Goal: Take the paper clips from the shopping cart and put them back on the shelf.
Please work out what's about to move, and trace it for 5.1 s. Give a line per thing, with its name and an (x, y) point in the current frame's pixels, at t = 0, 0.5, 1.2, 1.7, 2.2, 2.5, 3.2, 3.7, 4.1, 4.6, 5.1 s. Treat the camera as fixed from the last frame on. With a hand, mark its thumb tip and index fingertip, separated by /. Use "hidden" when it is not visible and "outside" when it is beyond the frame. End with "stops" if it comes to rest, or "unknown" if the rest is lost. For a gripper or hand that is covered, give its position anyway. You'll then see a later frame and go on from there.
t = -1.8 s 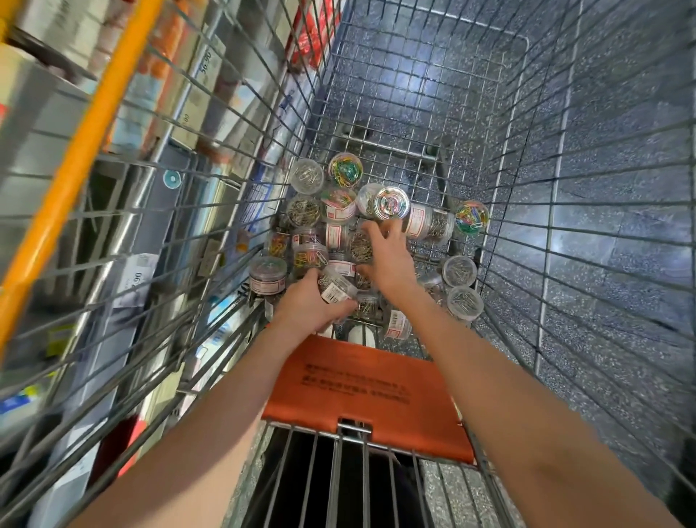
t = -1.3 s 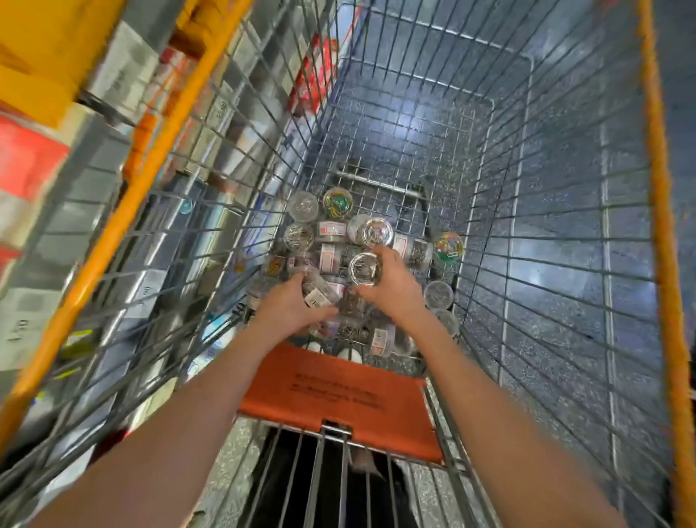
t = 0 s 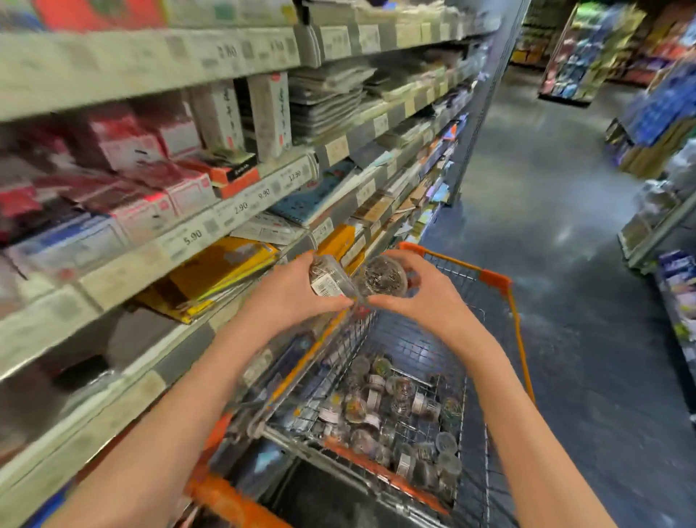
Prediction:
clear jar of silver paper clips: (329, 279) (89, 252) hidden hidden hidden hidden hidden hidden hidden outside outside
clear jar of silver paper clips: (384, 279) (207, 227) hidden hidden hidden hidden outside outside outside outside outside
left hand: (356, 299)/(320, 255) (161, 281)/(75, 229) unknown
right hand: (363, 299)/(377, 253) (193, 277)/(185, 184) unknown

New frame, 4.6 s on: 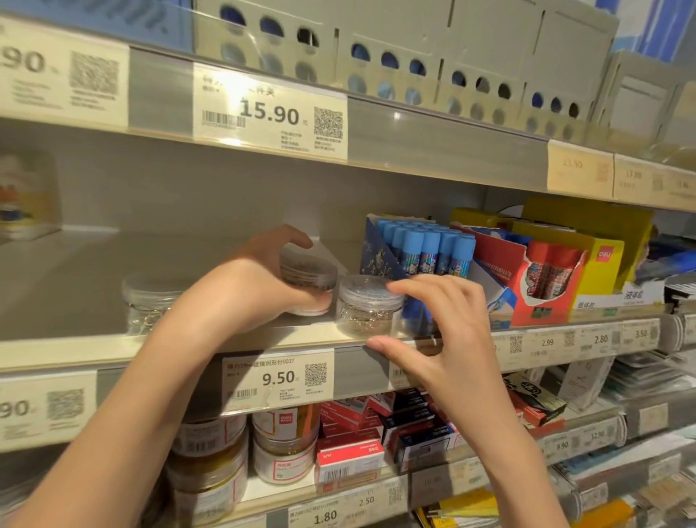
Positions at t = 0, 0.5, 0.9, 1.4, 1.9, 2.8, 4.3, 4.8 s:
clear jar of silver paper clips: (308, 283) (318, 290) (332, 285) (346, 280) stops
clear jar of silver paper clips: (154, 305) (154, 305) (154, 305) (154, 305) (154, 305) (236, 282) (334, 263) (328, 266)
left hand: (335, 298)/(321, 244) (340, 305)/(320, 254) (310, 297)/(331, 245) (294, 288)/(345, 240) (307, 279)/(354, 232) (236, 303)/(283, 249) (317, 276)/(369, 247) (318, 277)/(354, 246)

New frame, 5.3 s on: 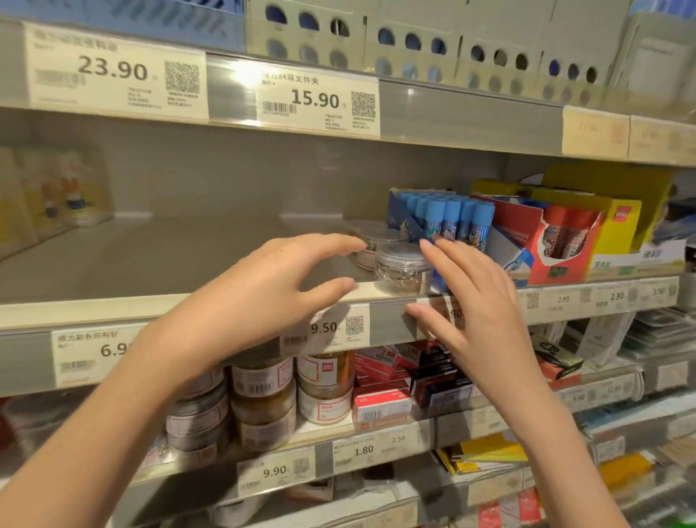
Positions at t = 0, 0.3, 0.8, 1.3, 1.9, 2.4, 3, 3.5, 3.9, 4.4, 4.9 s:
left hand: (361, 282)/(380, 238) (387, 334)/(414, 284) outside/(476, 454) outside outside outside outside outside outside outside outside
right hand: (410, 298)/(425, 237) (412, 337)/(433, 272) outside/(491, 470) outside outside outside outside outside outside outside outside

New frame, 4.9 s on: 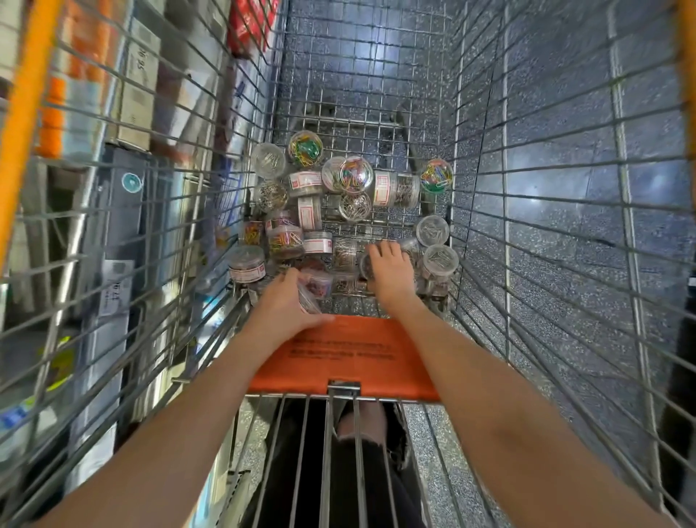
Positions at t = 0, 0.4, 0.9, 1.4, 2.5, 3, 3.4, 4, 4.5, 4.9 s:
clear jar of silver paper clips: (314, 291) (318, 293) (318, 289) (318, 285) hidden (311, 302) (239, 367) hidden hidden hidden
clear jar of silver paper clips: (372, 266) (372, 267) (330, 287) (301, 282) (302, 286) (279, 283) (142, 356) hidden hidden hidden
clear jar of silver paper clips: (346, 254) (346, 254) (346, 254) (344, 248) (358, 256) (340, 246) (265, 286) hidden hidden hidden
left hand: (338, 317)/(307, 285) (328, 321)/(313, 278) (345, 310)/(318, 267) (322, 298)/(290, 268) (319, 296)/(296, 252) (317, 300)/(256, 238) (193, 393)/(50, 255) unknown
right hand: (371, 279)/(369, 244) (354, 290)/(369, 249) (323, 303)/(327, 266) (343, 263)/(348, 229) (354, 280)/(356, 239) (340, 282)/(334, 208) (265, 337)/(228, 201) unknown

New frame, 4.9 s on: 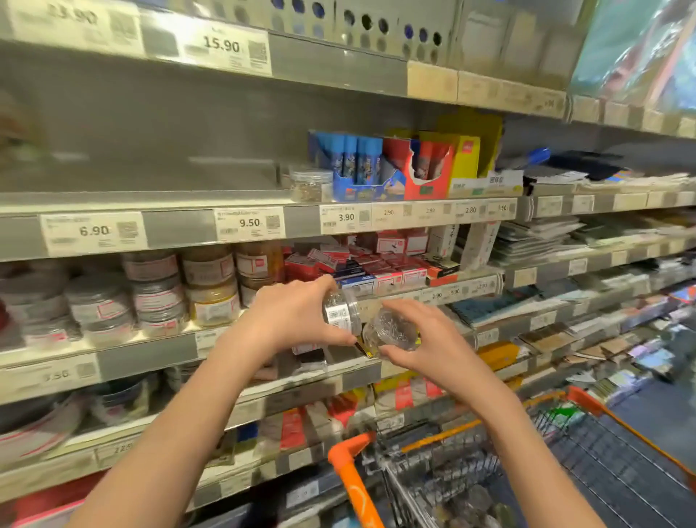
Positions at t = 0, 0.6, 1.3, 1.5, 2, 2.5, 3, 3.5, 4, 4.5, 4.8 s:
clear jar of silver paper clips: hidden hidden (164, 186) (152, 194) (144, 189) stops
clear jar of silver paper clips: (340, 311) (220, 173) (157, 139) (144, 143) (146, 143) (163, 146) (175, 141) (220, 168) (219, 172) (215, 168) (225, 167)
clear jar of silver paper clips: (390, 332) (292, 207) (249, 173) (250, 182) (264, 183) stops
left hand: (362, 333)/(341, 280) (258, 204)/(226, 141) (197, 152)/(175, 131) (179, 149)/(156, 134) (164, 140)/(150, 115) (181, 144)/(160, 117) (192, 141)/(178, 128) (217, 181)/(236, 152) (187, 154)/(229, 156) (214, 152)/(211, 162) (227, 170)/(220, 162)
right hand: (374, 346)/(376, 296) (278, 226)/(272, 166) (217, 170)/(236, 151) (214, 169)/(239, 161) (247, 187)/(276, 171) (254, 188)/(280, 168) (255, 187)/(279, 168) (260, 185)/(280, 166) stops

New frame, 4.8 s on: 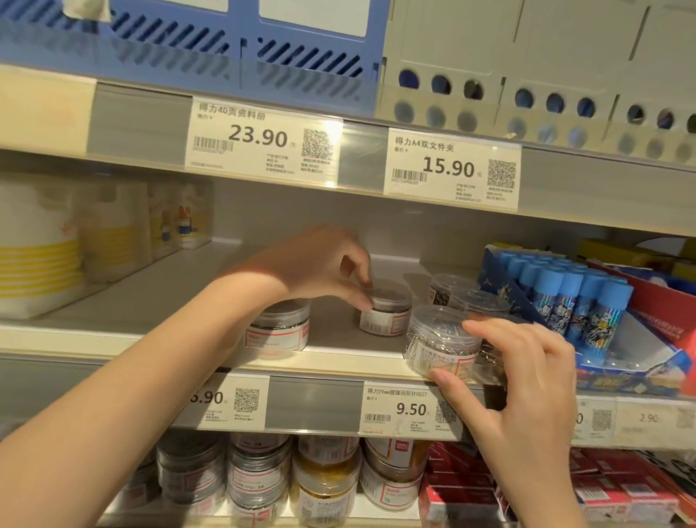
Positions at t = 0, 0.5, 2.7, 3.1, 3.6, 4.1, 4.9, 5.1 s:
clear jar of silver paper clips: (277, 328) (277, 328) (310, 319) (366, 296) (388, 291) (399, 292) (402, 293) hidden
clear jar of silver paper clips: (384, 309) (371, 297) (419, 305) (419, 305) (419, 305) (419, 305) (419, 305) hidden
clear jar of silver paper clips: (442, 343) (446, 344) (443, 346) (442, 346) (446, 344) (447, 345) (443, 348) (449, 355)
left hand: (380, 303)/(372, 290) (350, 283)/(382, 271) (312, 326)/(315, 303) (330, 266)/(367, 274) (345, 271)/(383, 275) (375, 281)/(397, 282) (389, 315)/(396, 291) (443, 351)/(455, 316)
right hand: (440, 360)/(467, 319) (442, 361)/(466, 319) (438, 362)/(463, 319) (437, 361)/(464, 319) (439, 360)/(468, 319) (438, 359)/(468, 319) (443, 357)/(468, 317) (456, 382)/(489, 318)

